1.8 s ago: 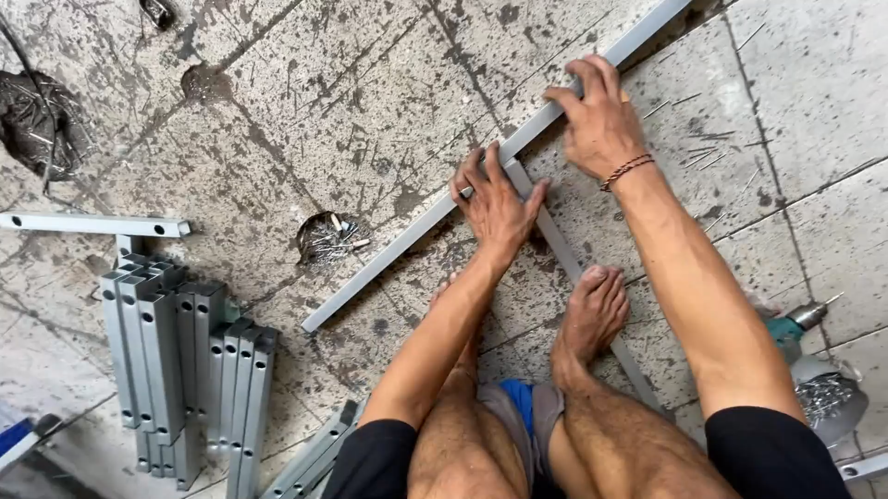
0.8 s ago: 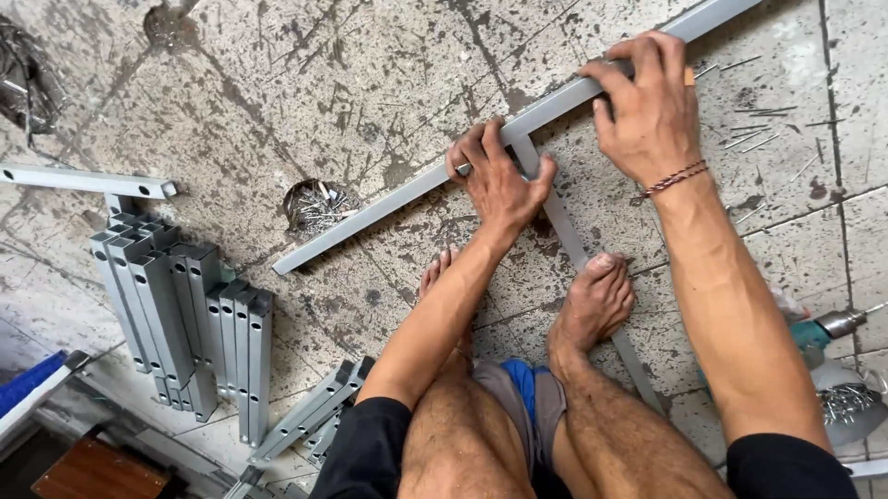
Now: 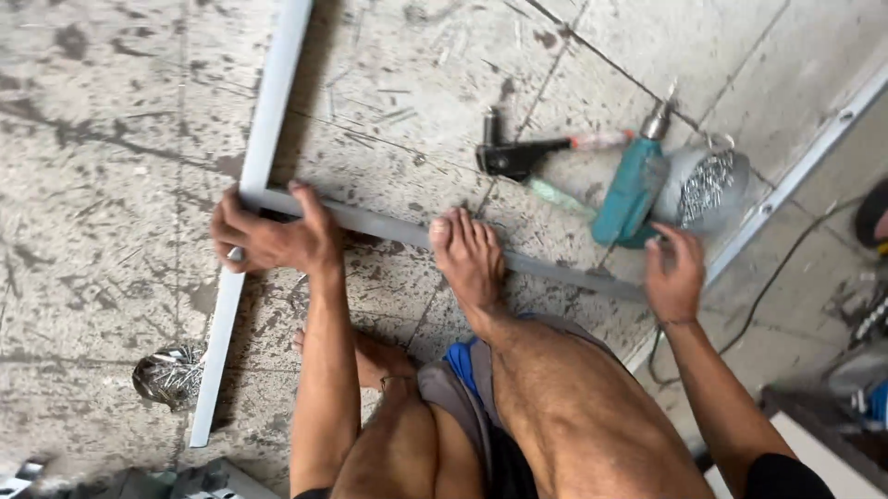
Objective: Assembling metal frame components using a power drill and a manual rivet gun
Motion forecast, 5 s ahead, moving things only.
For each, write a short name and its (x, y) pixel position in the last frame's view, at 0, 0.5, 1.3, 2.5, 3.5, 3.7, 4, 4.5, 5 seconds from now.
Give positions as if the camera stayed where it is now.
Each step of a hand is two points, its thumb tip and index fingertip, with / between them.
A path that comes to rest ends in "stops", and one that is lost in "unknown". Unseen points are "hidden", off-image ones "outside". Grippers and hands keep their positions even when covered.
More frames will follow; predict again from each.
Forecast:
long grey square metal tube: (264, 139) (261, 141) (256, 181) stops
teal power drill: (631, 187) (628, 190) (643, 207) (292, 305) (304, 292) (311, 279) (320, 265) (306, 282) (315, 277)
left hand: (292, 176)/(235, 181) (309, 164)/(241, 166) (301, 189)/(245, 200) (291, 189)/(245, 194) (299, 186)/(255, 191) (300, 189)/(255, 193) (295, 190)/(249, 193) stops
right hand: (651, 242)/(654, 224) (586, 232)/(656, 185) (680, 213)/(683, 172) (367, 321)/(304, 275) (365, 308)/(316, 276) (383, 306)/(317, 266) (385, 300)/(326, 240) (361, 308)/(311, 263) (394, 305)/(302, 268)

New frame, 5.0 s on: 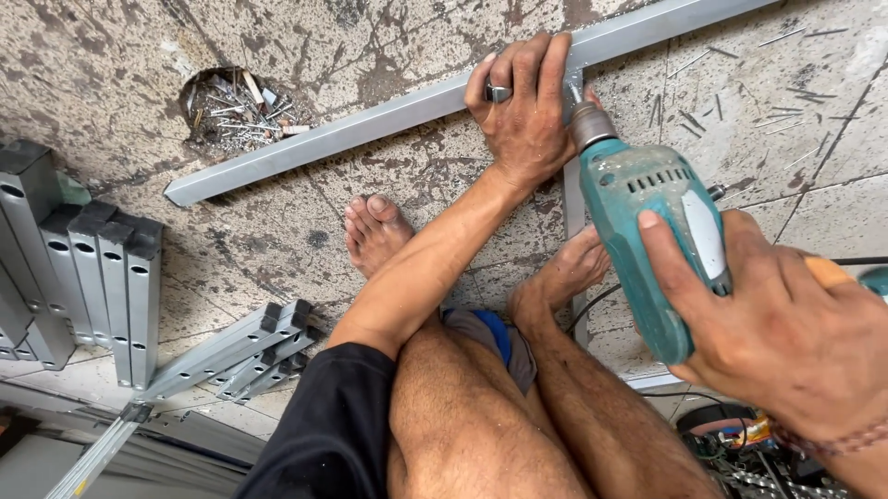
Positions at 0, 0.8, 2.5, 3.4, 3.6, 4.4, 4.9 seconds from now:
long grey square metal tube: (620, 36) (615, 40) (440, 73) outside stops
teal power drill: (652, 233) (652, 223) (702, 274) (801, 231) stops
black hand rivet gun with wrapped handles: (716, 193) (716, 193) (716, 193) (716, 193) (716, 193) (841, 355) (858, 359)
small silver blind rivet: hidden hidden hidden hidden hidden (794, 371) outside
left hand: (588, 80)/(565, 32) (589, 77)/(564, 34) (581, 77)/(564, 71) (776, 212)/(844, 195) (721, 234)/(791, 241) outside outside
right hand: (659, 316)/(652, 212) (666, 303)/(673, 198) (676, 318)/(743, 267) (745, 338)/(786, 345) (708, 344)/(723, 343) (811, 380)/(812, 391) outside

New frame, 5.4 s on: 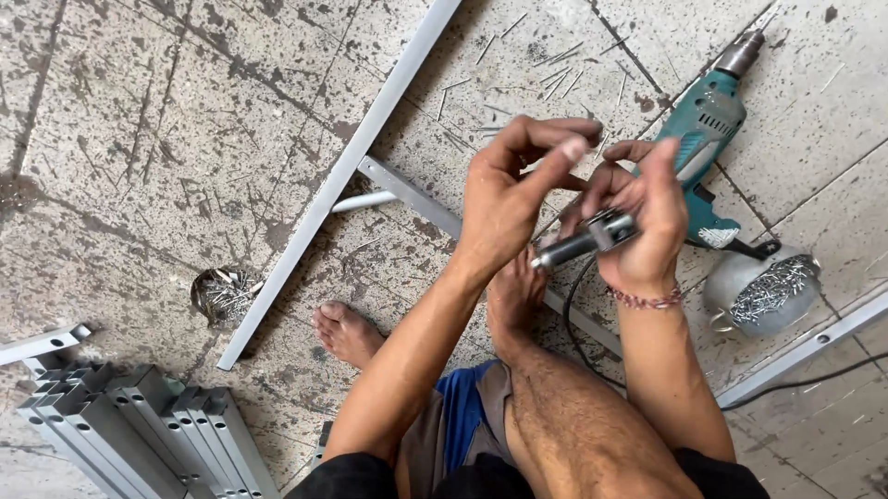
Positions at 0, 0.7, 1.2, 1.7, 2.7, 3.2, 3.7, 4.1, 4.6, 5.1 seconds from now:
long grey square metal tube: (375, 121) (375, 121) (375, 121) (375, 121) (385, 143) (388, 143) (400, 133) (402, 130) (414, 131) (414, 131)
black hand rivet gun with wrapped handles: (606, 231) (593, 191) (593, 189) (565, 208) (468, 199) (460, 203) (463, 197) (446, 193) (461, 205) (470, 209)
small silver blind rivet: (621, 168) (549, 164) (527, 168) (455, 151) (371, 205) (368, 198) hidden hidden hidden hidden
left hand: (581, 148)/(580, 138) (535, 172)/(549, 162) (523, 165)/(514, 158) (472, 151)/(470, 125) (385, 193)/(338, 179) (370, 185)/(331, 177) (382, 186)/(341, 170) (386, 184)/(341, 167) (366, 180)/(356, 180) (303, 183)/(308, 175)
right hand: (678, 152)/(618, 156) (648, 155)/(615, 150) (552, 205)/(570, 161) (571, 285)/(580, 222) (447, 217)/(411, 202) (431, 218)/(408, 205) (419, 245)/(420, 235) (416, 242)/(412, 231) (441, 249)/(433, 230) (434, 226)/(430, 211)

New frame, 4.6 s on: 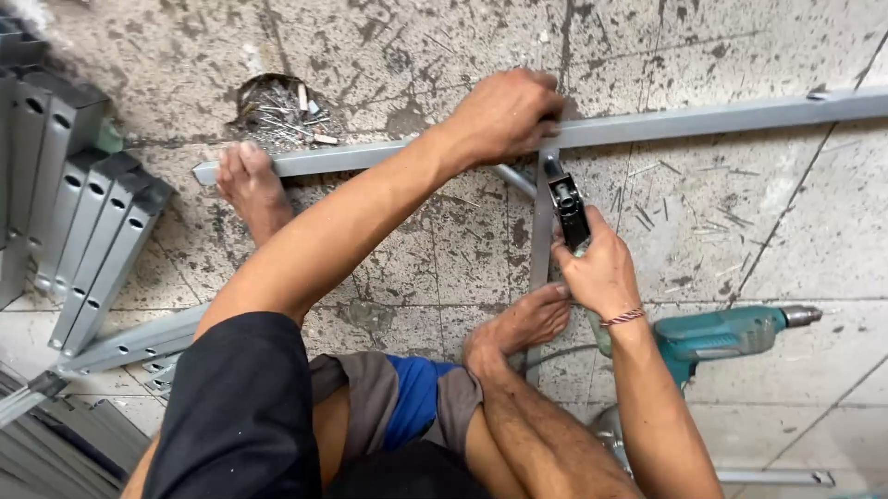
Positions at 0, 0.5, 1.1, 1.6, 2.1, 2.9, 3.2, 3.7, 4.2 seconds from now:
black hand rivet gun with wrapped handles: (570, 219) (561, 220) (558, 190) (592, 184) (594, 180) (593, 203) (604, 195) (596, 201) (602, 194)
left hand: (557, 134)/(546, 123) (518, 80)/(529, 78) (560, 146)/(546, 151) (607, 120)/(592, 149) (598, 107)/(592, 125) (582, 113)/(587, 143) (560, 106)/(587, 128) (565, 117)/(583, 137) (572, 106)/(589, 137)
right hand: (562, 248)/(567, 227) (556, 220)/(562, 205) (564, 214)/(568, 189) (687, 148)/(694, 95) (638, 114)/(653, 60) (588, 259)/(608, 241) (617, 256)/(631, 199) (620, 277)/(641, 208) (599, 246)/(620, 246)

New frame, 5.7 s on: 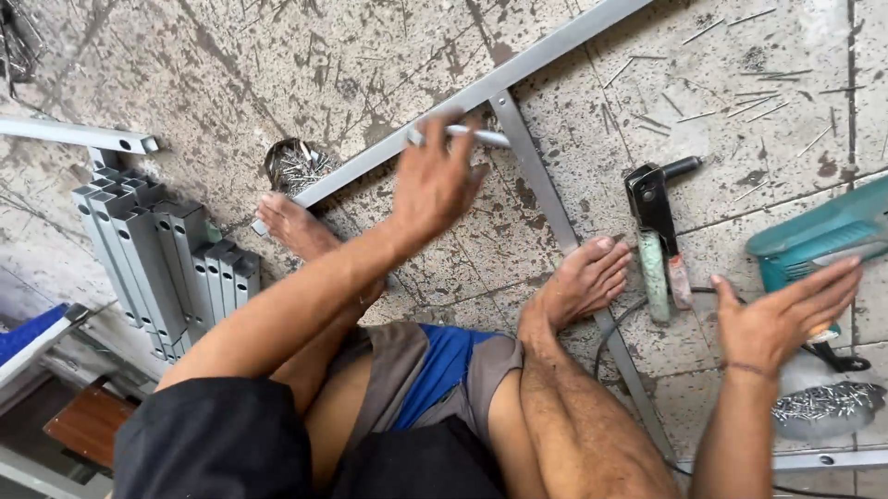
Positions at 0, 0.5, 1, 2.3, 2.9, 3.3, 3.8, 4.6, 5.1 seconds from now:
long grey square metal tube: (534, 60) (534, 60) (534, 60) (536, 57) (530, 67) (532, 62) (529, 67) (525, 64) (520, 70)
teal power drill: (826, 243) (823, 271) (819, 306) (546, 234) (540, 218) (539, 214) (532, 207) (541, 227) (538, 223)
left hand: (479, 158)/(475, 120) (517, 129)/(479, 78) (482, 70)/(507, 50) (344, 172)/(330, 142) (336, 159)/(341, 142) (343, 157)/(341, 140) (344, 164)/(339, 142) stops

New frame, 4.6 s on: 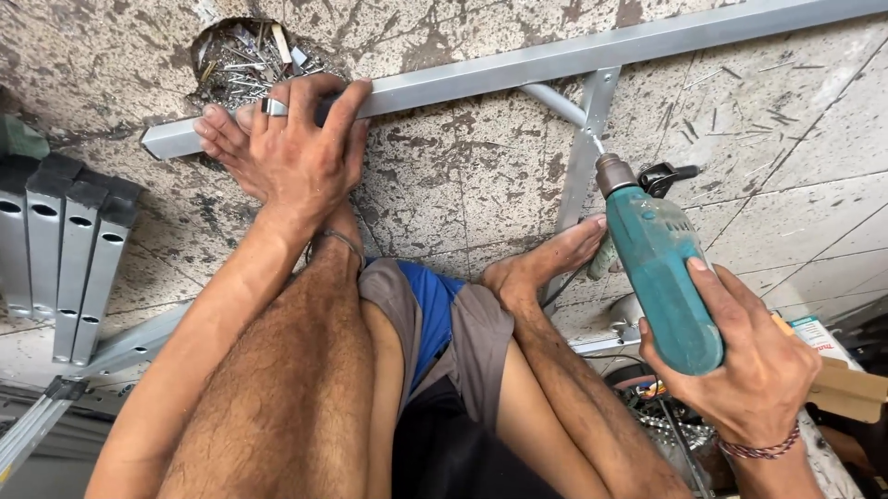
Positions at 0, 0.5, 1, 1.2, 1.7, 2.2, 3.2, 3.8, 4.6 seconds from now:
long grey square metal tube: (655, 40) (643, 44) (630, 47) (628, 44) (637, 40) (654, 29) (652, 24) (650, 37) (626, 43)
teal power drill: (660, 273) (653, 266) (656, 271) (657, 267) (654, 268) (694, 245) (686, 229) (639, 281) (596, 240)
right hand: (654, 321)/(705, 263) (646, 311)/(695, 250) (653, 314)/(696, 258) (652, 315)/(695, 253) (648, 314)/(694, 260) (692, 298)/(741, 218) (688, 273)/(733, 195) (626, 341)/(679, 267) (595, 300)/(632, 219)

